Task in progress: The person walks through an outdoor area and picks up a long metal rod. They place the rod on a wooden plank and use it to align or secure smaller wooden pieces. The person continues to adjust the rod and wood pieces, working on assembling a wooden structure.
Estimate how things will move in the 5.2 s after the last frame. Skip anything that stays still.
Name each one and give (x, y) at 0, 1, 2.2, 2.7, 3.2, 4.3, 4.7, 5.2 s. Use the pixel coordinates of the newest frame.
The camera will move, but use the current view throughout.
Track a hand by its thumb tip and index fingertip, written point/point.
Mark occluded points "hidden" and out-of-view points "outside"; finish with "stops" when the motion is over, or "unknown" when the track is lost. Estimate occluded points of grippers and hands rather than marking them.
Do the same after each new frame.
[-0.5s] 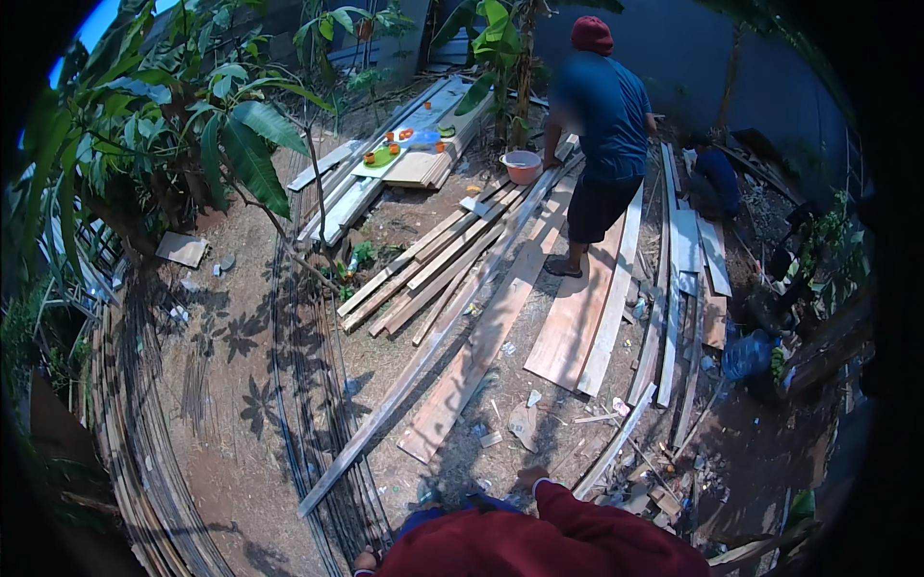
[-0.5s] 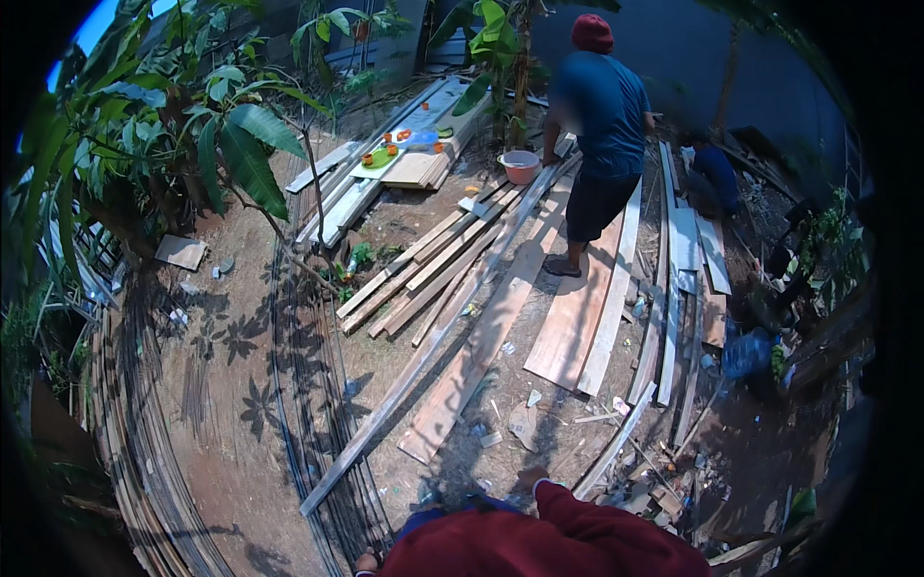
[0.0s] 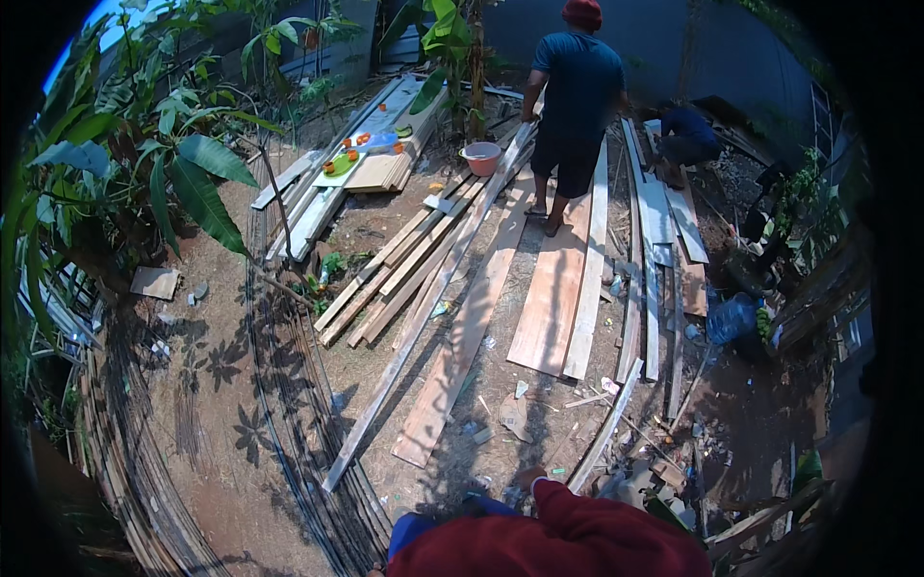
long gray wooden beam: (433, 293) (433, 293) (433, 293) (433, 293) (433, 293) (450, 304) (453, 306) (527, 268)
left hand: (376, 538)/(388, 545) (363, 501)/(370, 510) (340, 525)/(345, 530) (346, 492)/(345, 495) (351, 412)/(349, 419) (419, 357)/(403, 347) (422, 357)/(408, 351) (488, 383)/(469, 379)
right hand: (522, 487)/(524, 483) (500, 518)/(505, 514) (487, 516)/(492, 514) (493, 463)/(494, 467) (474, 453)/(474, 455) (422, 398)/(418, 403) (429, 393)/(424, 396) (472, 395)/(480, 397)

